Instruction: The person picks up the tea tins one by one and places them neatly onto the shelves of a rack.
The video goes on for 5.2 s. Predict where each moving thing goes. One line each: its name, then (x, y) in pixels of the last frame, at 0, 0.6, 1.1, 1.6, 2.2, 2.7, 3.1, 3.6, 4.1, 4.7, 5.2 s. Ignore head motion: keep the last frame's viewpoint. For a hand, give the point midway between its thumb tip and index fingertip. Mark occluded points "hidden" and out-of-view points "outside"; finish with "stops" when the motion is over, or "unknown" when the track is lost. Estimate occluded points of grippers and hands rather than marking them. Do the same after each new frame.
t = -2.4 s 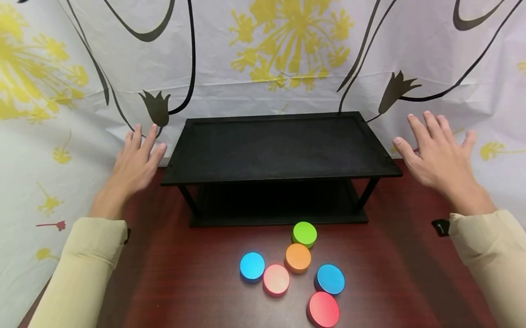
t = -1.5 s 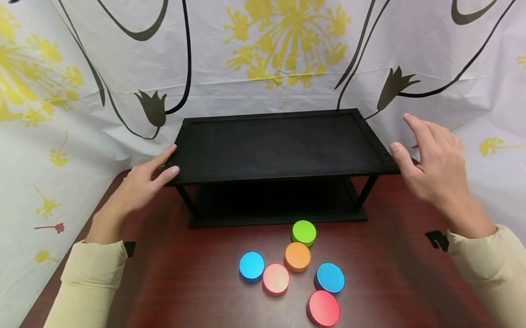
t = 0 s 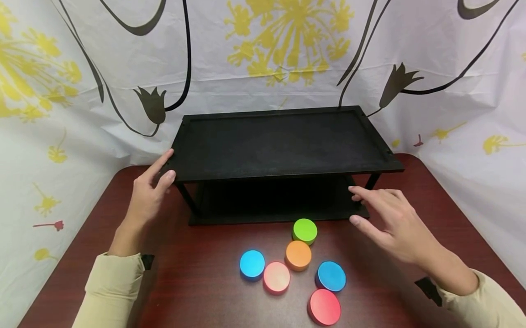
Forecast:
dark blue round tea tin: (330, 277) (330, 277) (330, 277) (330, 277) (330, 277) (330, 277) (331, 275) (332, 266) (337, 244) (346, 219) (353, 205)
right hand: (356, 204) (343, 233) (338, 254) (338, 267) (335, 277) (333, 277) (334, 274) (336, 266) (341, 246) (354, 222) (356, 205)

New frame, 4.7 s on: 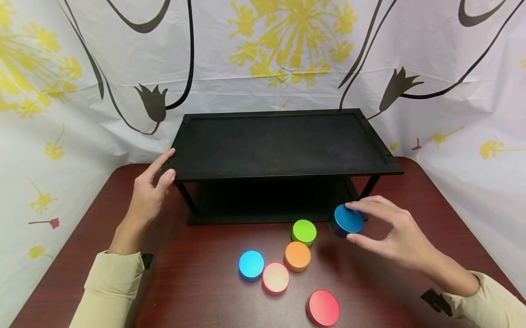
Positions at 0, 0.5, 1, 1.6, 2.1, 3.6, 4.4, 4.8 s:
dark blue round tea tin: (347, 220) (355, 206) (364, 191) (373, 169) (373, 157) (366, 150) (369, 148) (371, 149)
right hand: (354, 224) (357, 206) (369, 190) (377, 167) (379, 155) (373, 147) (375, 147) (378, 147)

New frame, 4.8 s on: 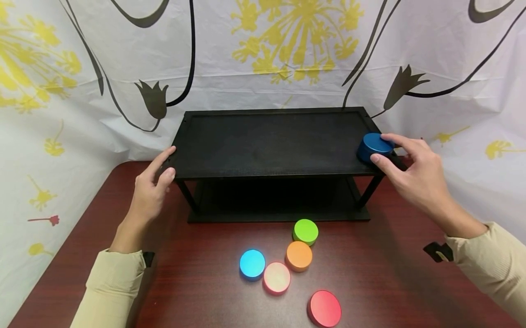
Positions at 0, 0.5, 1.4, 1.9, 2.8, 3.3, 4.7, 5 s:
right hand: (383, 146) (384, 146) (387, 145) (385, 151) (359, 201) (338, 227) (318, 295) (321, 306)

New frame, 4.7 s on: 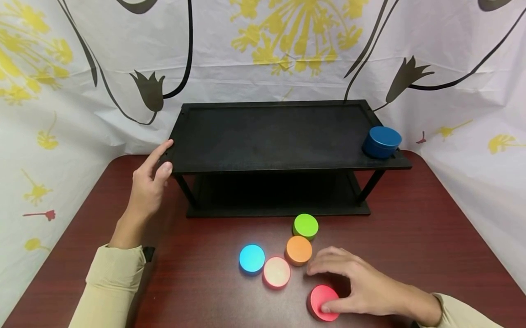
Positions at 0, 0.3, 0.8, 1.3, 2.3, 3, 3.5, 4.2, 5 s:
red round tea tin: (324, 302) (324, 302) (325, 303) (326, 303) (321, 267) (317, 243) (322, 218) (331, 192) (344, 165)
right hand: (318, 290) (321, 301) (325, 306) (325, 304) (321, 269) (319, 245) (323, 221) (332, 194) (347, 165)

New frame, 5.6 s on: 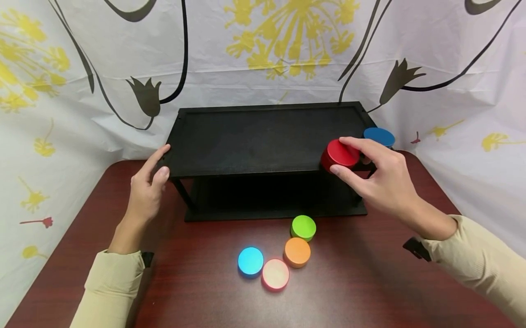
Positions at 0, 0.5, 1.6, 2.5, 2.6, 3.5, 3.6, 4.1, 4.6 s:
red round tea tin: (340, 157) (341, 150) (336, 145) stops
right hand: (343, 157) (343, 147) (337, 143) (336, 142) (336, 142) (343, 147) (344, 150) (342, 171) (335, 191)

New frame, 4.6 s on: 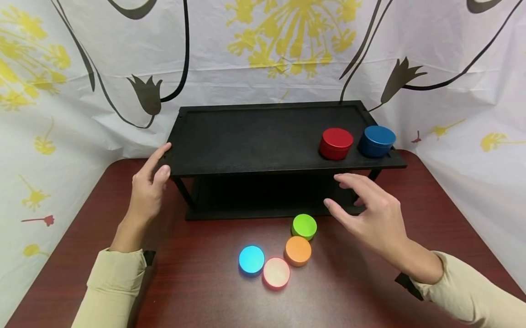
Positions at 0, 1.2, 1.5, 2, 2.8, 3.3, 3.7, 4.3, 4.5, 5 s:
right hand: (336, 190) (317, 217) (315, 221) (311, 227) (308, 230) (308, 231) (308, 230) (309, 227) stops

